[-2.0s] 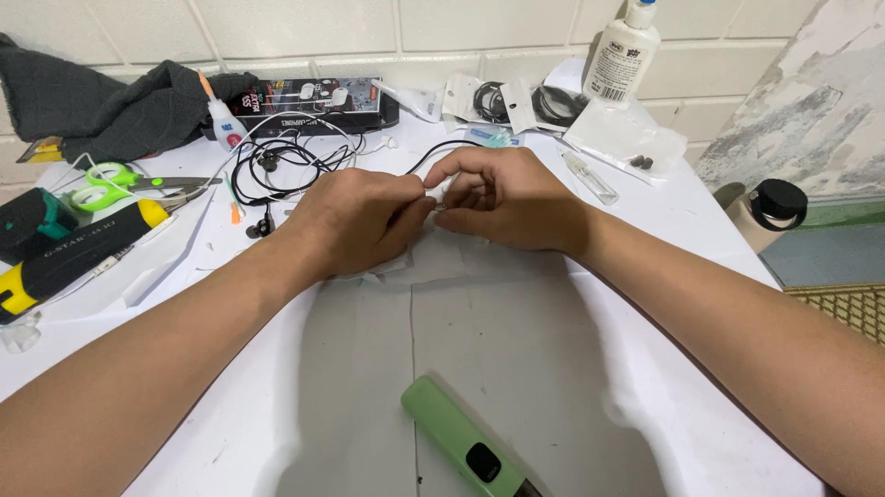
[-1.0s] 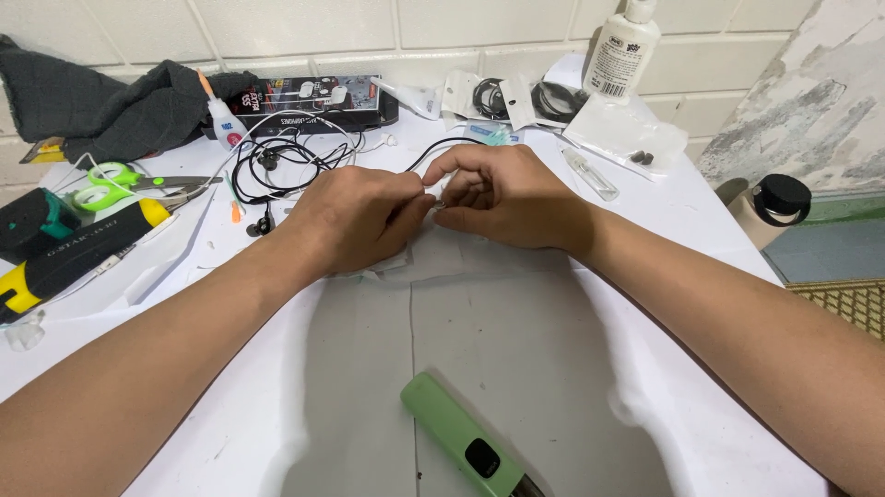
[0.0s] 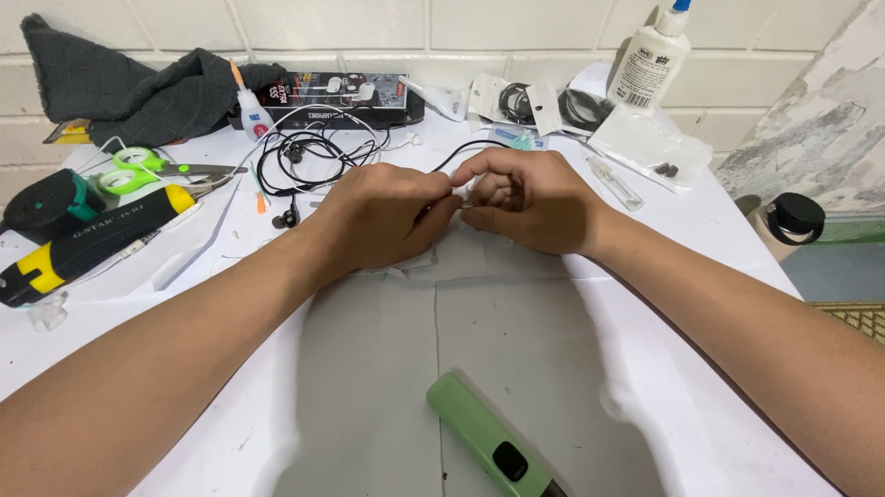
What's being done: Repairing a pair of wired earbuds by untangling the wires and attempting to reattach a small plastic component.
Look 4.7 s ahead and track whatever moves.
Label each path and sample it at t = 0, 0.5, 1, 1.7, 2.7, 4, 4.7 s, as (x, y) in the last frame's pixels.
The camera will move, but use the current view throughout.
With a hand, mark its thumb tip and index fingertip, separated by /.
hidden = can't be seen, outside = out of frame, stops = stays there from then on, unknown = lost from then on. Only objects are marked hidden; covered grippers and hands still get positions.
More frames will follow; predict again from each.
right hand: (473, 217)/(455, 187) (472, 213)/(454, 187) (470, 214)/(457, 201) (476, 214)/(466, 201) (477, 219)/(471, 205) (469, 222)/(472, 213) (467, 229)/(466, 214)

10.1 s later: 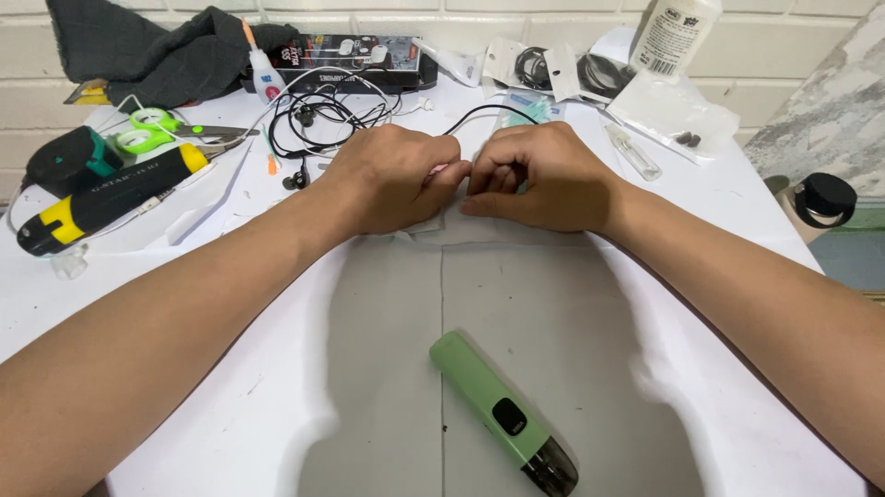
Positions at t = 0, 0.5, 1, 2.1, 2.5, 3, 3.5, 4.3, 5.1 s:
right hand: (466, 205)/(469, 189) (466, 206)/(468, 192) (466, 205)/(468, 191) (463, 205)/(467, 191) (463, 204)/(467, 193) (462, 203)/(469, 193) (462, 202)/(466, 191) (479, 177)/(482, 156) (479, 182)/(489, 157)

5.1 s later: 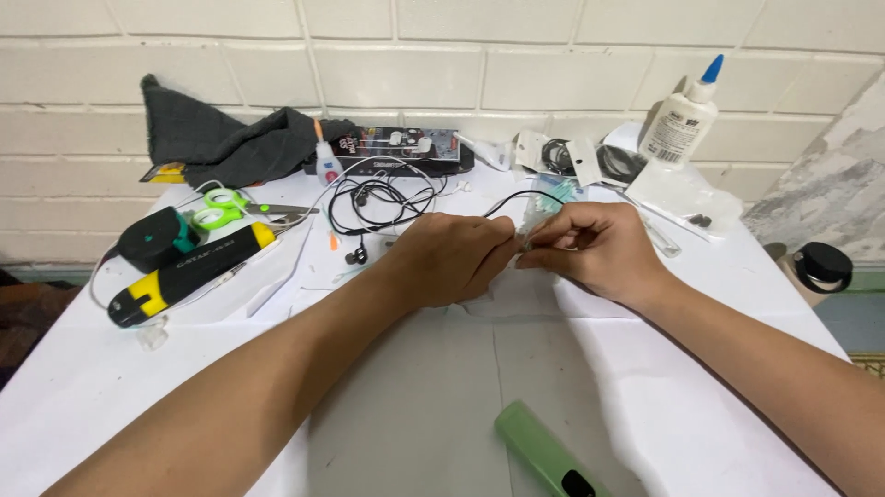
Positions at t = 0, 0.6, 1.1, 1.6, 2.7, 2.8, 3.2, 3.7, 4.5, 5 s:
right hand: (525, 262)/(534, 242) (526, 259)/(528, 231) (531, 248)/(527, 229) (527, 259)/(525, 232) (522, 254)/(518, 232) (522, 256)/(517, 232) (525, 256)/(519, 234) (523, 257)/(519, 235) (522, 257)/(512, 238) (522, 256)/(508, 239)

